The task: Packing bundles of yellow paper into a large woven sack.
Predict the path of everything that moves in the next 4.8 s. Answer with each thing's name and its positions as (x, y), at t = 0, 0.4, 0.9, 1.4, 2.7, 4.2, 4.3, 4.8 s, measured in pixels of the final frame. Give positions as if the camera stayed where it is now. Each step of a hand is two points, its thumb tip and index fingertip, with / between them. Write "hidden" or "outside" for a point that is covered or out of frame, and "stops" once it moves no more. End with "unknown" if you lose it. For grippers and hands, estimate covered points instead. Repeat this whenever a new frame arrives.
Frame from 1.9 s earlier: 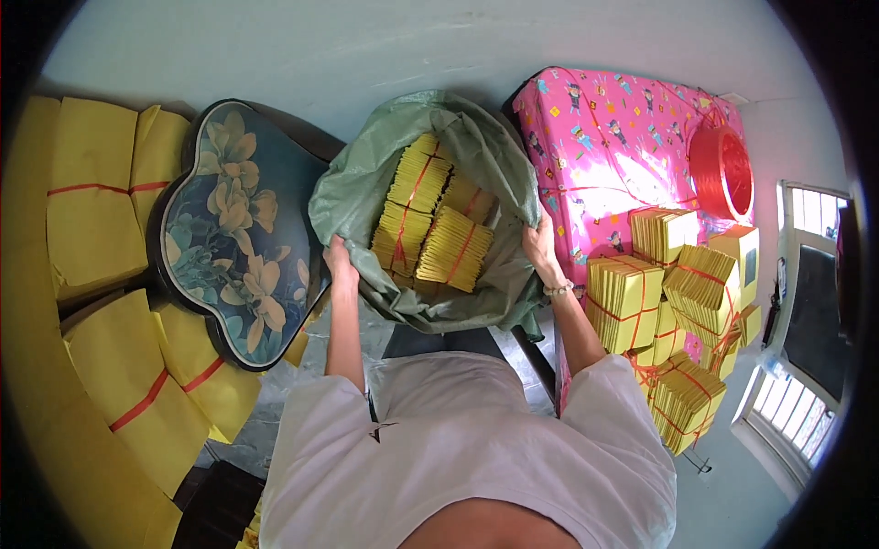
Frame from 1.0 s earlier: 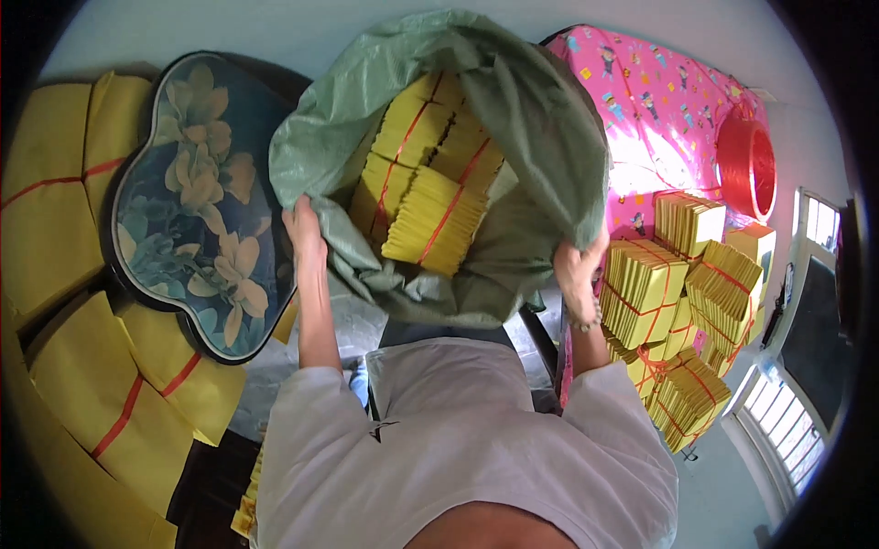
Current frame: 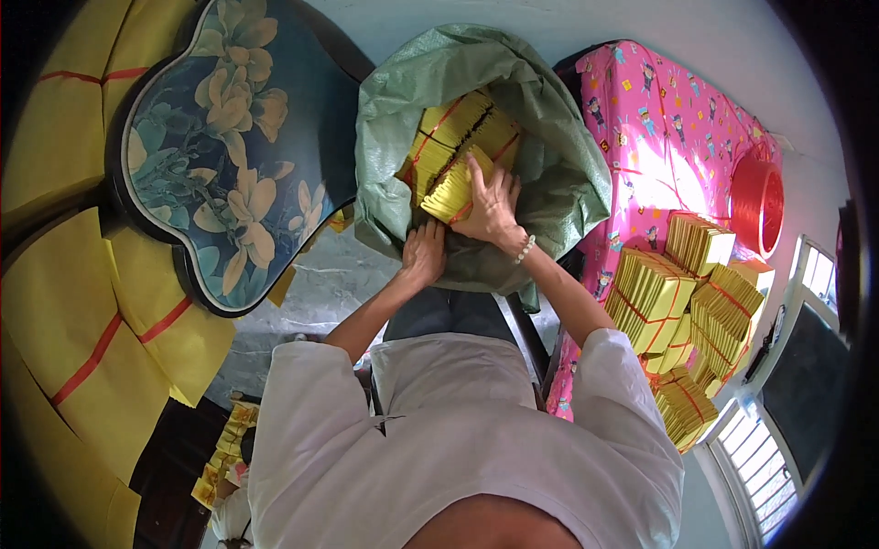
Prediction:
yellow paper bundle tied with red string: (459, 188) (455, 185) (446, 187) (442, 184) (441, 196) (453, 212) (456, 210) (448, 202)
left hand: (440, 254)/(439, 226) (445, 259)/(446, 222) (441, 261)/(436, 229) (443, 215)/(455, 192) (455, 242)/(450, 205) (488, 209)/(477, 184) (483, 206)/(474, 178) (432, 226)/(416, 222)
right hand: (456, 223)/(473, 154) (454, 222)/(470, 154) (454, 204)/(454, 155) (444, 217)/(446, 160) (446, 222)/(442, 180) (476, 175)/(478, 139) (483, 170)/(484, 139) (444, 236)/(475, 176)

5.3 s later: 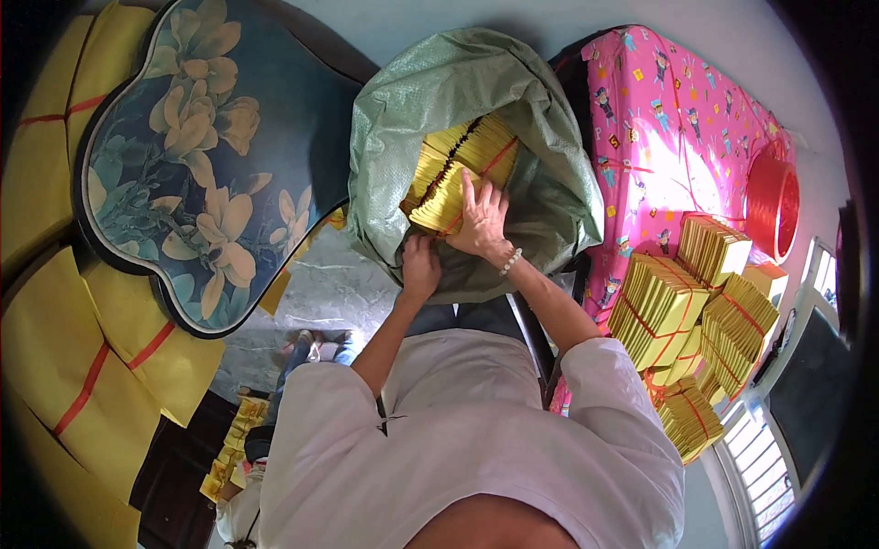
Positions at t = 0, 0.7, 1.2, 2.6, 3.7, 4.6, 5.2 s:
green woven sack: (474, 167) (473, 165) (477, 172) (478, 170) (467, 167) (453, 169) (456, 167)
left hand: (436, 254)/(431, 235) (463, 234)/(454, 207) (467, 238)/(463, 205) (468, 244)/(458, 218) (448, 202)/(439, 176) (437, 204)/(434, 213) (448, 188)/(445, 204)
right hand: (452, 235)/(471, 169) (452, 236)/(464, 171) (452, 239)/(465, 182) (457, 217)/(457, 176) (447, 208)/(459, 184) (462, 243)/(474, 241) (449, 238)/(459, 228)

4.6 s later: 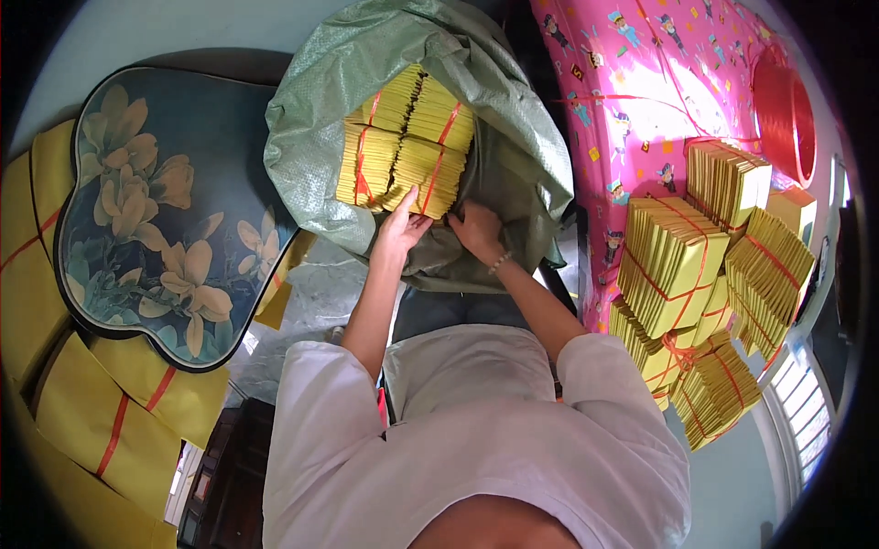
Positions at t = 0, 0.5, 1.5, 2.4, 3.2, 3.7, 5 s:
left hand: (413, 186)/(417, 194) (418, 167)/(425, 182) (397, 194)/(425, 194) (417, 187)/(360, 171) (415, 211)/(415, 219) (426, 199)/(427, 205) (426, 166)/(423, 140)
right hand: (452, 219)/(465, 214) (436, 216)/(446, 203) (461, 187)/(447, 183) (468, 172)/(451, 170) (443, 208)/(439, 221) (458, 205)/(461, 210) (442, 175)/(445, 147)

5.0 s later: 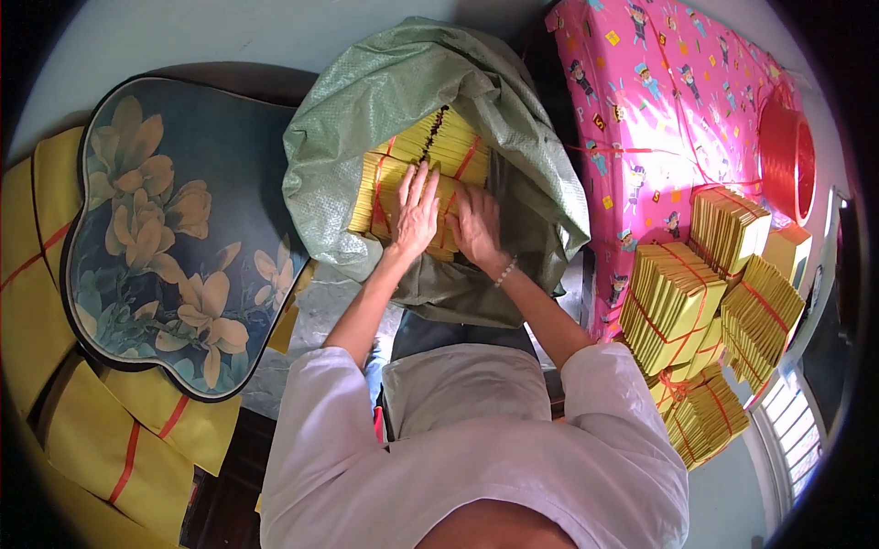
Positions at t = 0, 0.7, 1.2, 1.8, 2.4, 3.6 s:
left hand: (439, 200)/(438, 175) (473, 215)/(467, 184) (467, 216)/(459, 190) (458, 200)/(446, 167) (456, 212)/(457, 185) (484, 202)/(462, 180)
right hand: (454, 210)/(459, 183) (497, 184)/(498, 181) (493, 183)/(489, 183) (439, 186)/(452, 154) (455, 179)/(478, 127) (460, 166)/(438, 130)

